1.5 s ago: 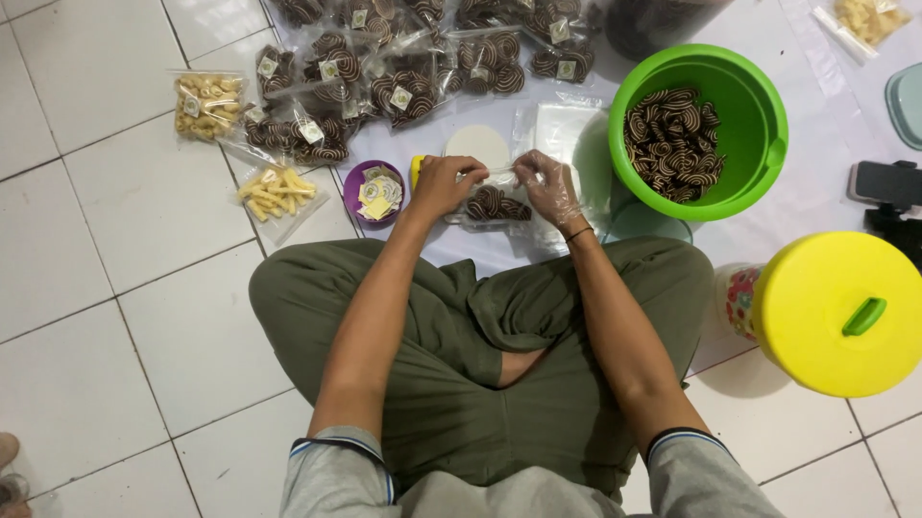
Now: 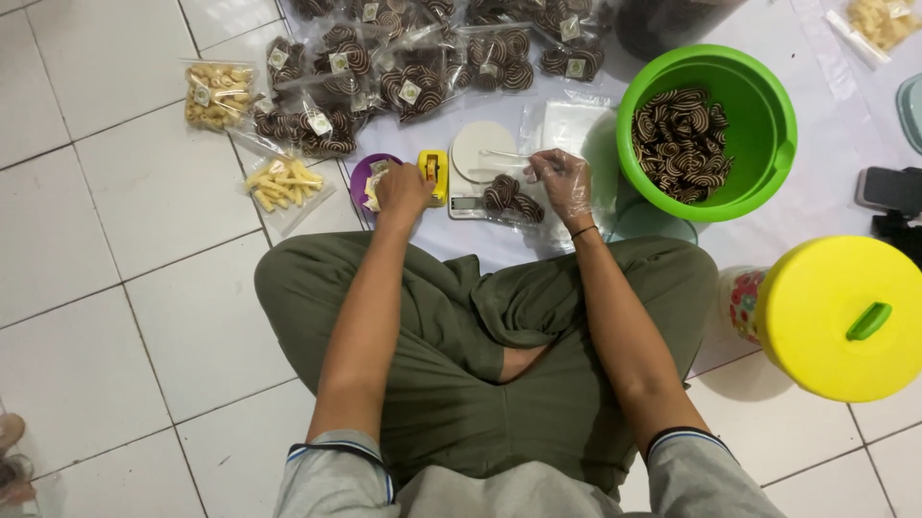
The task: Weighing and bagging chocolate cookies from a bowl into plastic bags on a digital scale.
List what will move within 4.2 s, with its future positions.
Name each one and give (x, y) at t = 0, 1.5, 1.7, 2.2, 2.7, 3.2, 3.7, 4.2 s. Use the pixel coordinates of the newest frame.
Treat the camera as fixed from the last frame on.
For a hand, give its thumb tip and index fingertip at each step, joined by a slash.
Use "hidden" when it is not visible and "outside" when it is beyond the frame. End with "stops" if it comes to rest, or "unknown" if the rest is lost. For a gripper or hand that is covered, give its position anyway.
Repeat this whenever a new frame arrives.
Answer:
left hand: (431, 185)/(418, 187) (435, 182)/(432, 188) (437, 180)/(435, 187) (433, 178)/(430, 186) (434, 186)/(431, 194) (432, 184)/(434, 197) (440, 190)/(438, 198) (440, 195)/(445, 199)

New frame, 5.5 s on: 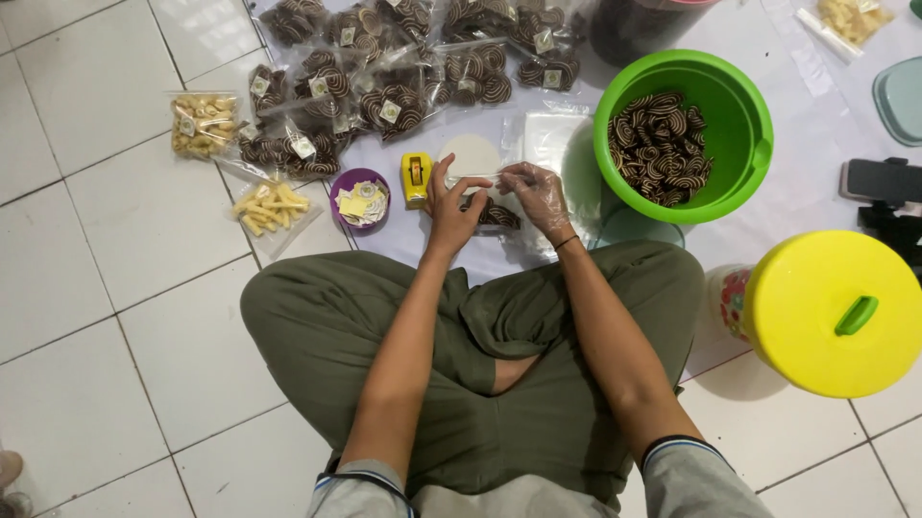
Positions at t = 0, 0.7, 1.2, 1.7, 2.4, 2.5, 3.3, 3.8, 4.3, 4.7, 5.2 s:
clear plastic bag of chocolate cookies: (493, 209) (494, 212) (495, 207) (495, 206) (487, 203) (485, 203) (483, 195) (473, 155) (468, 62) (463, 71) (463, 71)
left hand: (486, 190)/(491, 184) (493, 191)/(492, 190) (493, 186)/(472, 183) (496, 185)/(465, 150) (487, 180)/(484, 175) (485, 184)/(479, 178) (487, 179)/(481, 178) (474, 133)/(467, 126) (377, 101)/(373, 94) (398, 114)/(398, 103) (499, 202)/(507, 190)
right hand: (504, 175)/(499, 175) (493, 179)/(498, 176) (494, 175)/(500, 172) (492, 179)/(497, 177) (489, 182)/(496, 169) (488, 184)/(495, 165) (490, 177)/(494, 171) (495, 150)/(492, 142) (493, 36)/(488, 43) (507, 76)/(507, 60) (539, 220)/(539, 194)

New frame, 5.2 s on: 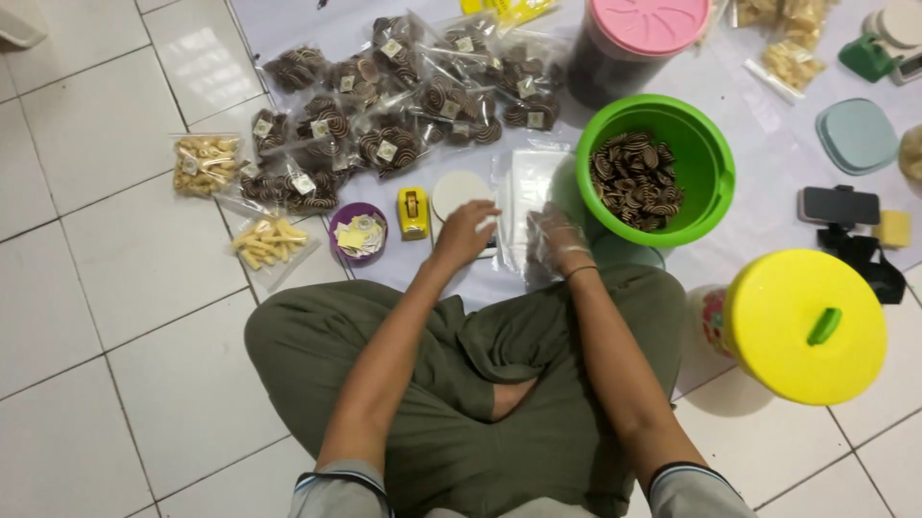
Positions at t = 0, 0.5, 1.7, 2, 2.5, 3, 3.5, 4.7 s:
left hand: (493, 227)/(501, 215) (523, 263)/(522, 244) (526, 235)/(536, 238) (532, 243)/(535, 228) (537, 245)/(534, 234) (531, 243)/(528, 234) (538, 236)/(537, 234) (547, 236)/(542, 213)
right hand: (532, 242)/(530, 218) (528, 258)/(534, 230) (554, 228)/(549, 223) (548, 227)/(544, 222) (549, 223)/(548, 221) stops

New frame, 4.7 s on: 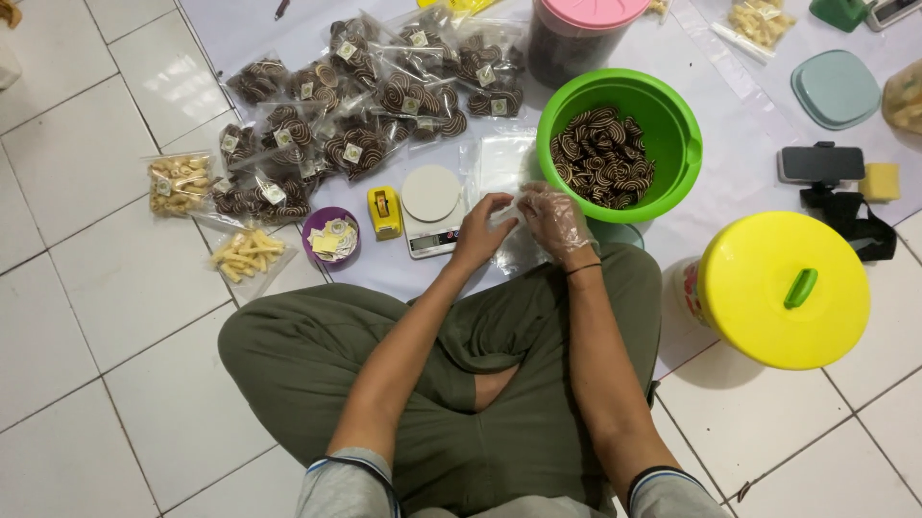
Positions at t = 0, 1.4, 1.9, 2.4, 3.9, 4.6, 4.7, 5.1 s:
clear plastic bag: (511, 223) (478, 195) (433, 183) (475, 205) (494, 190) (505, 187) (505, 186) (514, 189)
left hand: (519, 222)/(512, 200) (415, 174)/(423, 170) (440, 188)/(431, 187) (460, 194)/(445, 197) (494, 169)/(494, 168) (492, 169)/(507, 157) (493, 169)/(504, 146) (507, 167)/(522, 152)
right hand: (518, 208)/(521, 205) (534, 157)/(528, 168) (478, 186)/(490, 167) (494, 188)/(498, 189) (597, 177)/(614, 137) (605, 183)/(605, 158) (606, 183)/(605, 159) (606, 181)/(607, 171)

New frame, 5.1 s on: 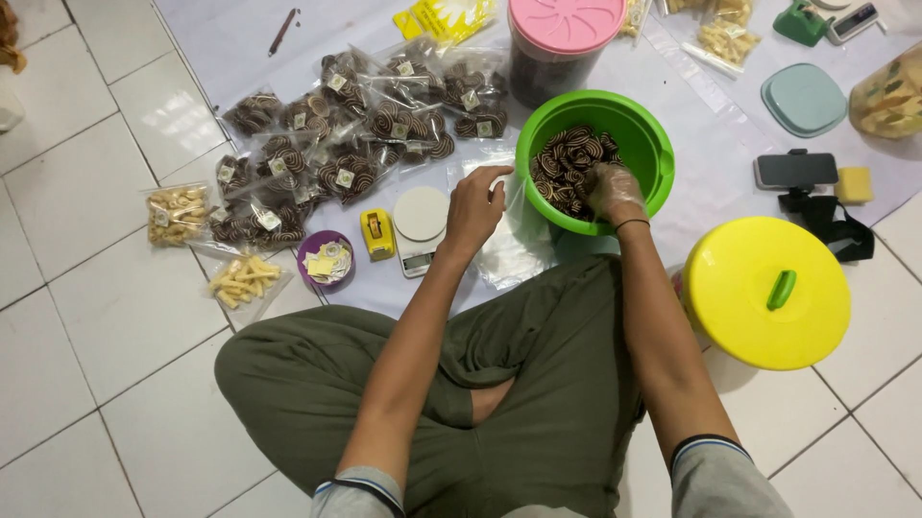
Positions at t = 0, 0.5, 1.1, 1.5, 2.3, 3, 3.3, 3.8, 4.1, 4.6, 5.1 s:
handful of striped chocolate cookies: hidden (591, 172) (524, 165) (521, 176) hidden hidden hidden hidden hidden hidden hidden
left hand: (497, 183)/(511, 169) (509, 185)/(522, 167) (509, 185)/(518, 154) (502, 178)/(509, 145) (495, 184)/(512, 155) stops
right hand: (594, 194)/(594, 185) (581, 173)/(586, 161) (534, 154)/(537, 158) (521, 171)/(530, 167) (575, 187)/(553, 188) (570, 191)/(567, 180) (572, 179)/(572, 168) (531, 171)/(530, 158) (582, 163)/(575, 143) (554, 202)/(558, 186) (568, 188)/(567, 180)

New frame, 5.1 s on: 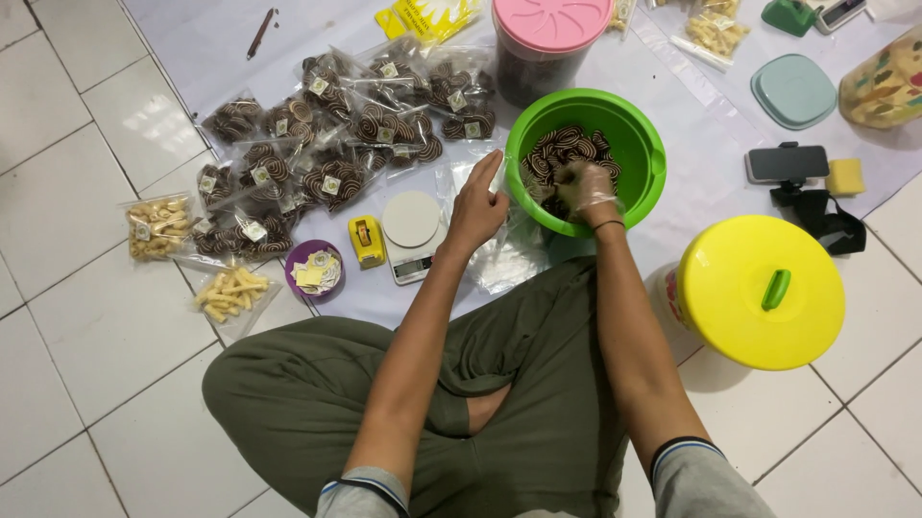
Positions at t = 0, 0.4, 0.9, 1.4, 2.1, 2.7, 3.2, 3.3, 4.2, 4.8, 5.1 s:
clear plastic bag: (509, 209) (510, 210) (511, 210) (501, 204) (499, 201) (503, 204) (499, 201) (498, 200) (495, 203) (492, 204) (487, 207)
left hand: (499, 199)/(502, 153) (501, 201)/(504, 155) (496, 198)/(498, 151) (492, 191)/(494, 142) (487, 194)/(490, 149) (491, 199)/(492, 152) (488, 195)/(488, 151) (489, 193)/(489, 150) (484, 195)/(485, 153) (481, 198)/(487, 159) (470, 180)/(485, 144)
right hand: (559, 188)/(557, 180) (562, 157)/(566, 145) (512, 191)/(500, 172) (546, 201)/(549, 176) (546, 195)/(544, 179) (492, 171)/(495, 155) (516, 163)/(511, 146) (549, 146)/(547, 131) (572, 168)/(564, 158) (570, 191)/(572, 182) (544, 176)/(504, 160)

